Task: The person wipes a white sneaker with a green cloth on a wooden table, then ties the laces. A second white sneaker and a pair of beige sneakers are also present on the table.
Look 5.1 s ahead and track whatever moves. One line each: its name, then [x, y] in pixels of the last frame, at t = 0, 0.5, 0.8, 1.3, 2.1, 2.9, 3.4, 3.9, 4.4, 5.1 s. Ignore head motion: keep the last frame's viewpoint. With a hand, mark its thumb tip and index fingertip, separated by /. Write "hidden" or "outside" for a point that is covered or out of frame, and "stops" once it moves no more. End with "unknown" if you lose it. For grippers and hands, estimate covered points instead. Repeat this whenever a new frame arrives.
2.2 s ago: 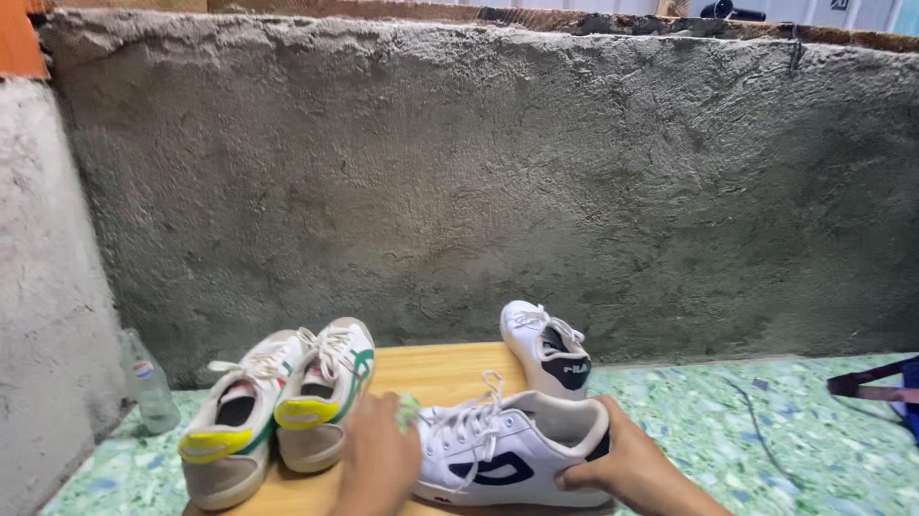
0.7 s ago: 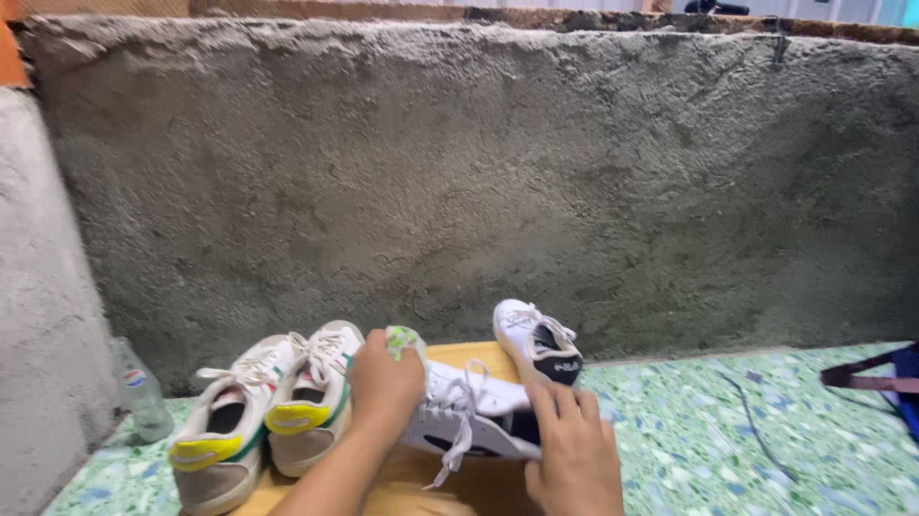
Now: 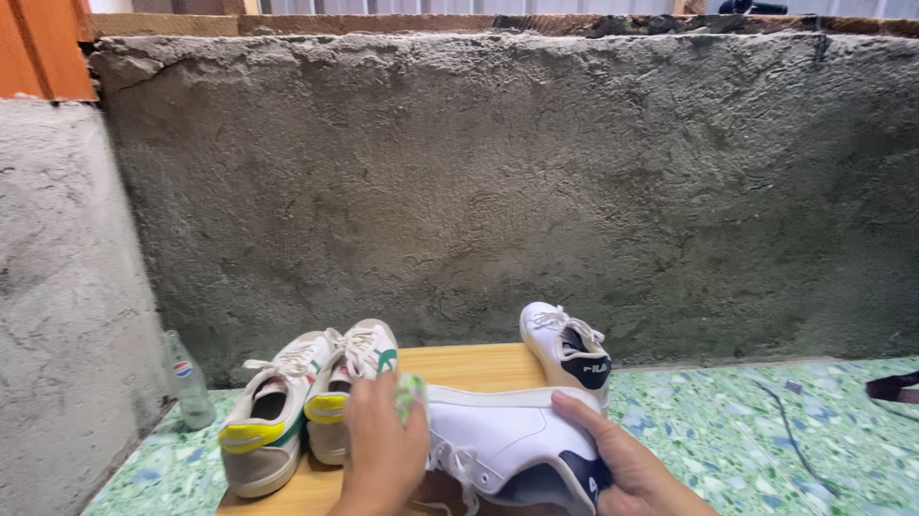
white Fila sneaker: [495, 441] [473, 438] [494, 443] [502, 436] [499, 433] [499, 439] [467, 423] [491, 433] [500, 438] [462, 429]
green and white cloth: [409, 393] [567, 413] [451, 380] [462, 384] [472, 384] [472, 392] [528, 397] [438, 353] [442, 363] [424, 359]
left hand: [416, 402]/[398, 376] [547, 435]/[553, 408] [425, 399]/[436, 364] [446, 408]/[454, 371] [463, 395]/[480, 373] [454, 399]/[473, 384] [532, 419]/[529, 398] [435, 372]/[422, 353] [447, 384]/[408, 346] [516, 385]/[510, 387]
right hand: [559, 403]/[543, 410] [569, 416]/[555, 409] [557, 414]/[547, 410] [570, 406]/[546, 426] [567, 406]/[579, 409] stops

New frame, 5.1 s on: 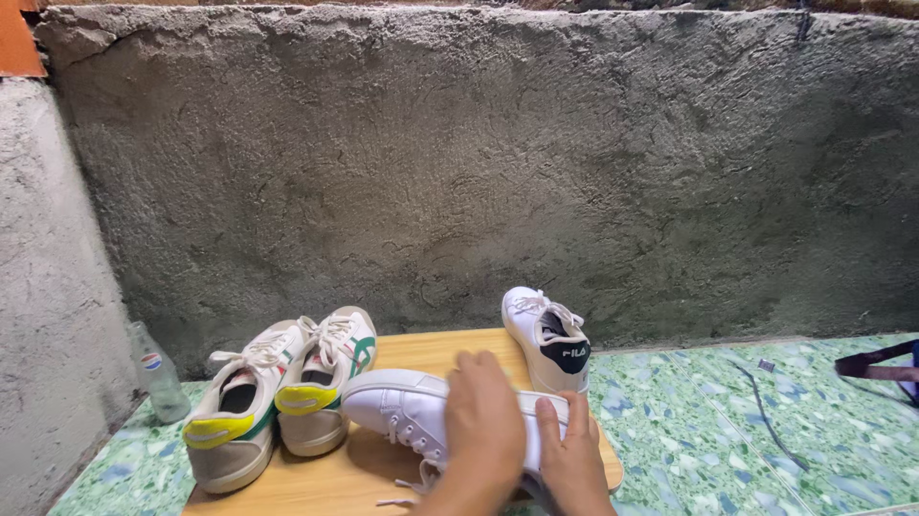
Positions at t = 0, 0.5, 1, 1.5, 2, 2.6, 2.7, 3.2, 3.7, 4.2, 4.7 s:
white Fila sneaker: [438, 419] [462, 424] [474, 424] [471, 426] [515, 350] [441, 351] [436, 352] [456, 346] [475, 335] [475, 337] [495, 344]
green and white cloth: [396, 349] [383, 346] [425, 352] [405, 336] [471, 265] [392, 277] [381, 278] [409, 325] [407, 342] [392, 360] [402, 350]
left hand: [491, 374]/[485, 376] [369, 354]/[367, 339] [414, 369]/[414, 348] [405, 357]/[392, 346] [479, 279]/[447, 255] [417, 234]/[395, 231] [408, 256]/[398, 251] [436, 284]/[437, 302] [416, 325]/[397, 322] [414, 335]/[396, 331] [417, 335]/[400, 331]
right hand: [544, 407]/[560, 398] [541, 400]/[554, 399] [549, 402]/[558, 400] [534, 403]/[540, 410] [514, 325]/[549, 275] [421, 336]/[417, 266] [419, 346]/[410, 253] [467, 243]/[444, 255] [472, 247]/[490, 238] [484, 259]/[497, 241] [522, 271]/[536, 256]

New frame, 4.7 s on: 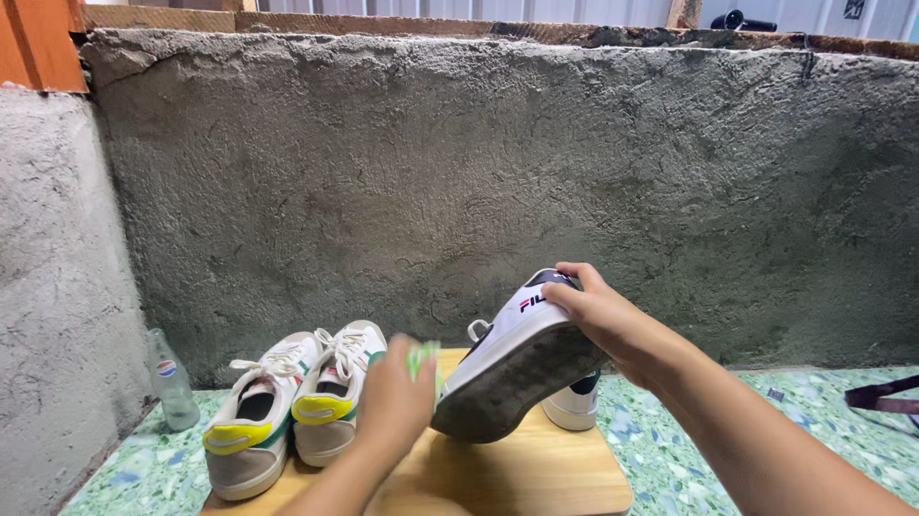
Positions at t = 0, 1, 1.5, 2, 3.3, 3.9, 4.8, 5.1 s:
white Fila sneaker: [514, 358] [551, 413] [511, 432] [530, 448] [502, 393] [487, 387] [515, 409] [526, 414]
green and white cloth: [424, 361] [421, 405] [421, 352] [441, 412] [467, 352] [408, 373] [486, 356] [503, 367]
left hand: [439, 347]/[422, 343] [431, 401]/[412, 382] [411, 373]/[409, 350] [442, 449]/[449, 400] [473, 360]/[467, 329] [414, 382]/[399, 365] [490, 372]/[477, 341] [502, 371]/[487, 360]
right hand: [542, 289]/[553, 275] [586, 399]/[575, 376] [587, 461]/[578, 403] [605, 398]/[592, 409] [546, 347]/[531, 353] [520, 354]/[510, 349] [538, 373]/[547, 370] [538, 376]/[550, 370]

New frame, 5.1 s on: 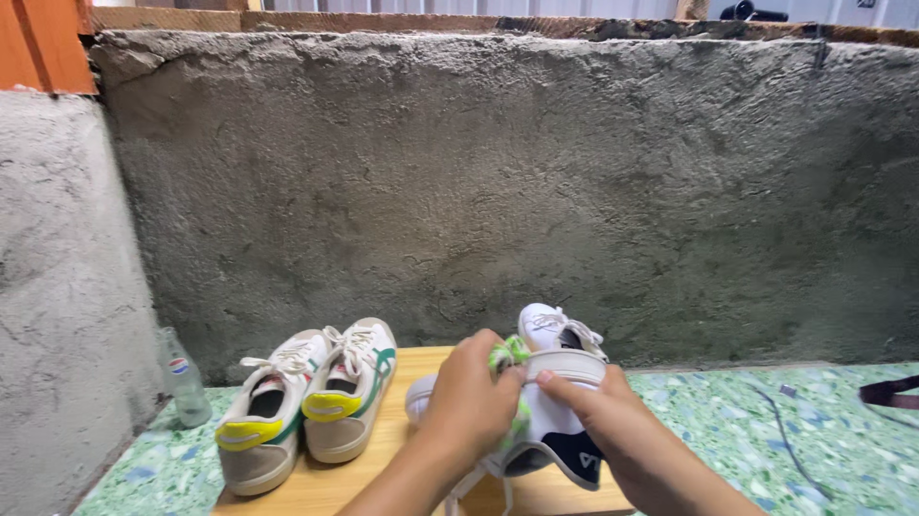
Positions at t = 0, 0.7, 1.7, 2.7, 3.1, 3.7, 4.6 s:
white Fila sneaker: [531, 409] [519, 407] [459, 361] [481, 361] [521, 378] [531, 397] [522, 394]
green and white cloth: [508, 361] [485, 358] [488, 235] [453, 306] [461, 350] [455, 368] [431, 375]
left hand: [507, 365]/[492, 355] [482, 371]/[469, 359] [508, 233]/[476, 245] [455, 275]/[429, 289] [470, 352]/[451, 350] [461, 347]/[436, 335] [449, 364]/[413, 372]
right hand: [544, 370]/[555, 364] [532, 365]/[557, 364] [459, 346]/[467, 302] [544, 280]/[526, 299] [537, 317]/[528, 357] [568, 336]/[546, 373] [561, 332]/[544, 377]

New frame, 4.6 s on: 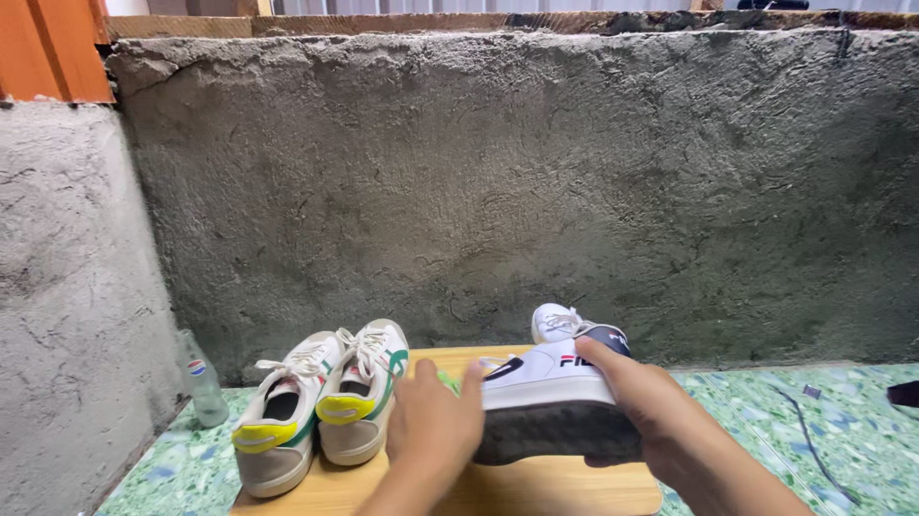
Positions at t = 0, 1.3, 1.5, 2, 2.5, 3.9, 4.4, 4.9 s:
white Fila sneaker: [538, 401] [542, 397] [483, 407] [546, 411] [544, 420] [472, 417] [476, 419] [544, 422]
green and white cloth: [447, 381] [458, 376] [570, 351] [442, 412] [424, 417] [554, 366] [554, 374] [531, 363]
left hand: [464, 370]/[428, 378] [474, 364]/[458, 350] [573, 368]/[560, 360] [441, 402]/[427, 395] [442, 404]/[425, 403] [543, 382]/[527, 371] [560, 377]/[539, 372] [542, 350]/[519, 354]
right hand: [578, 338]/[560, 384] [575, 337]/[561, 379] [564, 331]/[549, 368] [596, 362]/[596, 397] [591, 375]/[612, 421] [590, 366]/[600, 392] [583, 370]/[589, 382] [587, 356]/[579, 361]

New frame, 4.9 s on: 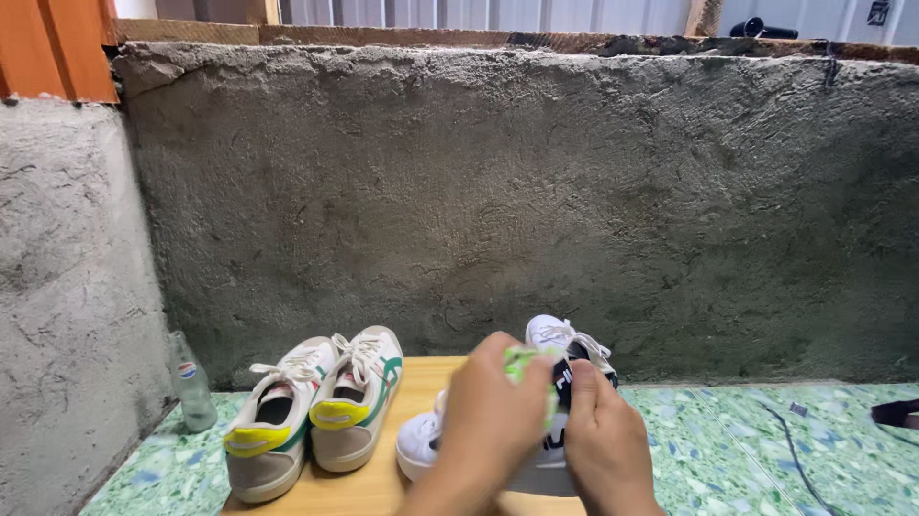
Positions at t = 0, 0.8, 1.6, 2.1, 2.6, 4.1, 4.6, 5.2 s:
white Fila sneaker: [538, 430] [498, 421] [543, 414] [558, 385] [516, 359] [480, 407] [460, 395] [504, 388]
green and white cloth: [527, 371] [490, 341] [512, 410] [519, 377] [419, 311] [508, 267] [467, 287] [491, 250]
left hand: [538, 358]/[516, 361] [516, 333]/[504, 340] [521, 389]/[500, 396] [536, 392]/[527, 346] [439, 300]/[412, 289] [525, 288]/[492, 271] [482, 268]/[471, 270] [497, 239]/[474, 259]
right hand: [582, 366]/[573, 370] [567, 356]/[561, 395] [547, 362]/[548, 377] [592, 336]/[524, 352] [530, 313]/[526, 296] [465, 334]/[497, 268] [454, 379]/[459, 287] [493, 315]/[505, 292]

